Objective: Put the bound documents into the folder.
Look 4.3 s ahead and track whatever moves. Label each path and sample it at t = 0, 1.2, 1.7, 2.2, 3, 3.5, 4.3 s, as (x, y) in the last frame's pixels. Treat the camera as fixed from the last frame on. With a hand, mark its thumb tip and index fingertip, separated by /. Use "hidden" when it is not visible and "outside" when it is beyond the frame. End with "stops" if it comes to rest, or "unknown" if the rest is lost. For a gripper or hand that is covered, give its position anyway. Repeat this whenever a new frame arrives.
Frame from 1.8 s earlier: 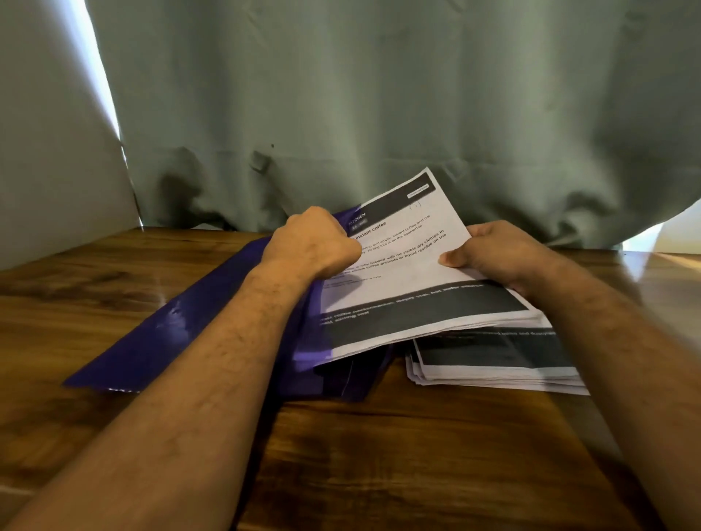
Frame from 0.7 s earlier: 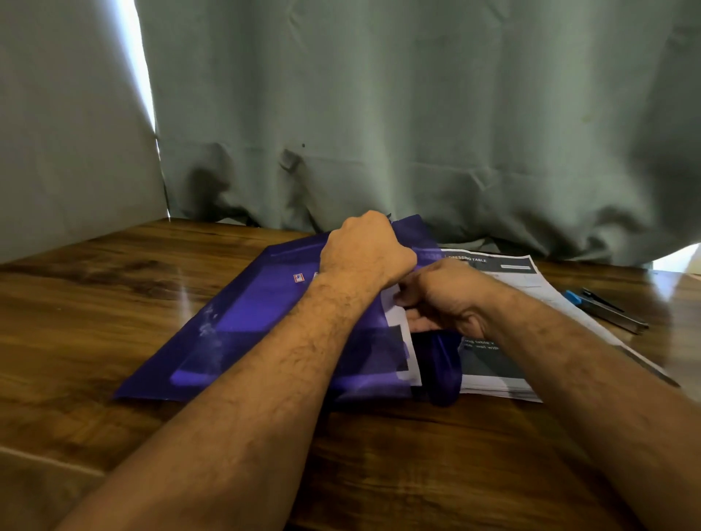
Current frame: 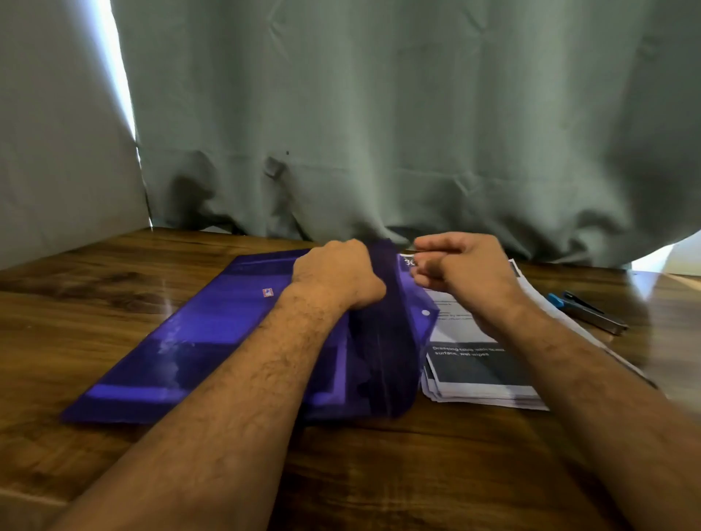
stapled document 3638 Dressing Table: (493, 328) (493, 328) (493, 328) (492, 324) (503, 314) (512, 310) (493, 263)
left hand: (367, 284)/(363, 265) (382, 285)/(353, 268) (408, 259)/(396, 259) (402, 256)/(394, 241) (427, 256)/(431, 261) (431, 264)/(441, 264) (404, 235)/(414, 229)
right hand: (424, 269)/(413, 249) (470, 296)/(459, 290) (460, 297)/(451, 293) (453, 303)/(452, 306) (454, 301)/(451, 301) (463, 291)/(462, 293) (536, 254)/(557, 233)

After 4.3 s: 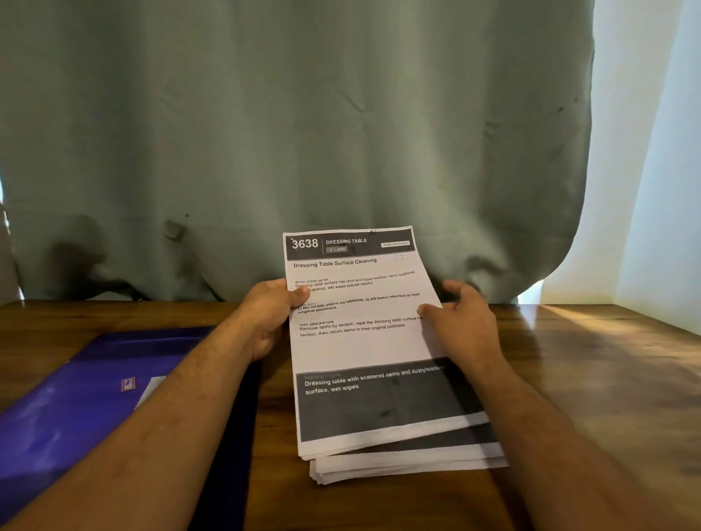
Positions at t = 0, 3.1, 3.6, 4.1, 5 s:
purple plastic envelope folder: (109, 411) hidden hidden (61, 439) (88, 432)
stapled document 3638 Dressing Table: (367, 328) (253, 339) (256, 338) (306, 331) (339, 361)
right hand: (422, 306)/(439, 284) (324, 336)/(320, 322) (323, 340)/(323, 327) (356, 330)/(356, 323) (381, 355)/(374, 349)

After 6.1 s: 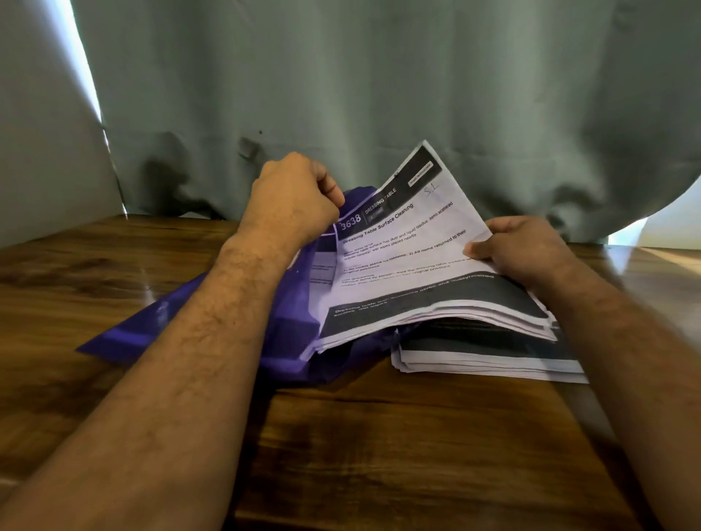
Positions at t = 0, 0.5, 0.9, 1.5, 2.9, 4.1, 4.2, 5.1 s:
purple plastic envelope folder: (214, 307) (209, 306) (214, 301) (225, 298) (238, 300) (211, 306) stops
stapled document 3638 Dressing Table: (416, 257) (404, 257) (369, 264) (335, 288) (312, 303) hidden hidden hidden
left hand: (318, 207)/(339, 207) (321, 207)/(335, 205) (320, 207)/(332, 204) (327, 205)/(339, 200) (324, 206)/(331, 203) (303, 200)/(313, 199) (343, 191)/(352, 191) (411, 258)/(396, 246)
right hand: (464, 251)/(462, 241) (449, 252)/(449, 245) (424, 263)/(412, 256) (365, 291)/(352, 280) (334, 292)/(331, 274) (488, 271)/(480, 267) (486, 271)/(480, 267) (480, 282)/(477, 280)

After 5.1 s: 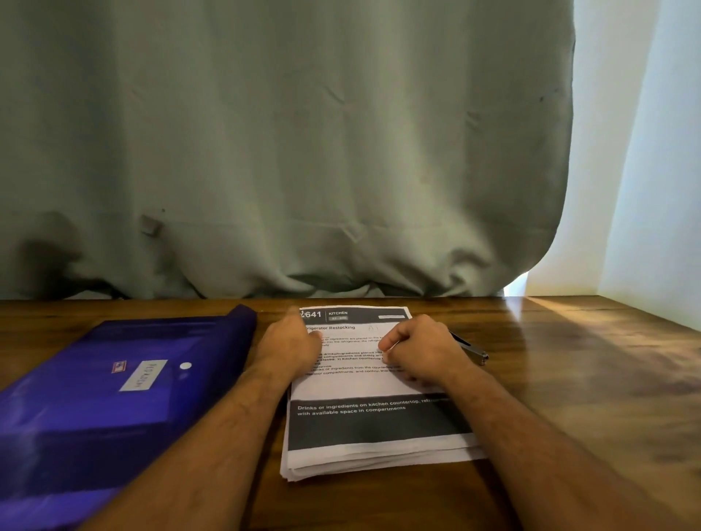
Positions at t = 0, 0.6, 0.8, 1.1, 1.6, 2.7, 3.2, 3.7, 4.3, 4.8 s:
purple plastic envelope folder: (109, 405) (109, 405) (109, 405) (109, 405) (109, 405) (109, 405) (109, 405) (109, 405) (96, 412) (92, 411)
stapled document 2641 Kitchen: (367, 378) (359, 370) (359, 371) (367, 374) (363, 376) (321, 338) (298, 354) (321, 308) (307, 333) (308, 370)
left hand: (321, 333)/(307, 320) (314, 316)/(307, 313) (314, 330)/(309, 325) (321, 341)/(298, 325) (324, 342)/(303, 328) (284, 311)/(286, 294) (260, 301)/(263, 307) (194, 321)/(190, 333) (250, 360)/(228, 346) (211, 347)/(202, 346)
right hand: (385, 353)/(381, 352) (382, 355)/(375, 352) (403, 334)/(395, 332) (415, 340)/(415, 335) (409, 334)/(405, 322) (372, 334)/(362, 327) (362, 332)/(358, 318) (376, 314)/(377, 305) (367, 329)/(367, 312) (368, 357)/(375, 344)

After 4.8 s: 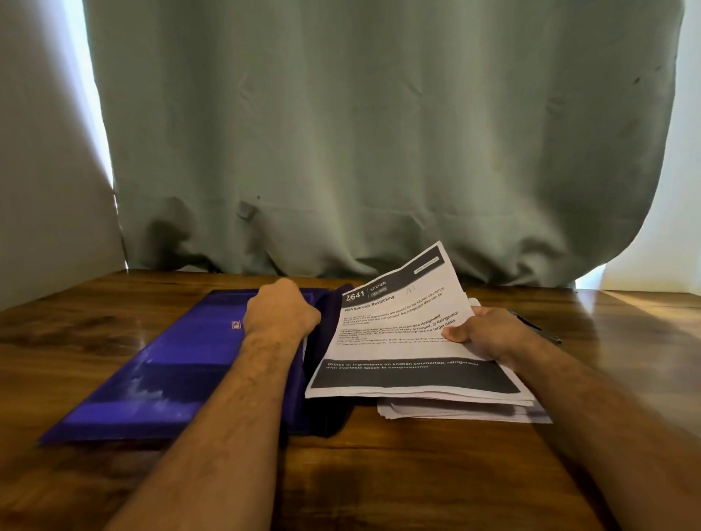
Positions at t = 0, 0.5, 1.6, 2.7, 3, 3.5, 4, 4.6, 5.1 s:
purple plastic envelope folder: (208, 359) (211, 349) (212, 359) (252, 350) (259, 346) (260, 348) (258, 357) (256, 359) (252, 359)
stapled document 2641 Kitchen: (403, 331) (400, 312) (380, 309) (347, 340) (316, 352) (314, 356) hidden hidden hidden
left hand: (307, 312)/(299, 312) (314, 277)/(314, 278) (328, 305)/(343, 300) (345, 294)/(356, 280) (352, 293)/(355, 276) (353, 295)/(363, 285) (355, 310)/(366, 291) (347, 319)/(350, 307) (377, 318)/(348, 286)
right hand: (442, 331)/(447, 322) (441, 327)/(441, 317) (417, 324)/(410, 310) (367, 323)/(358, 317) (358, 329)/(348, 328) (361, 322)/(349, 323) (406, 306)/(390, 284) (416, 308)/(410, 292) (381, 325)/(368, 315)

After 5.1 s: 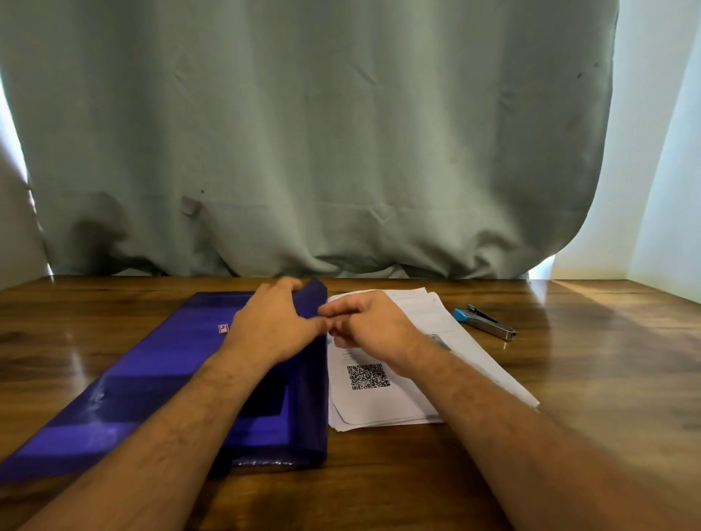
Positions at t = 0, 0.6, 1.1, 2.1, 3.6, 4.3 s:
purple plastic envelope folder: (192, 372) (175, 364) stops
stapled white document with QR code: (400, 356) (400, 356) (400, 356) (396, 350) (392, 291) (376, 269)
left hand: (331, 320)/(300, 286) (294, 341)/(281, 322) (365, 309)/(355, 292) (344, 301)/(328, 305) (350, 270)/(359, 274) (266, 290)/(259, 314)
right hand: (335, 326)/(322, 316) (406, 317)/(395, 315) (429, 312)/(426, 314) (434, 289)/(430, 294) (430, 272)/(430, 263) (412, 275)/(412, 263)

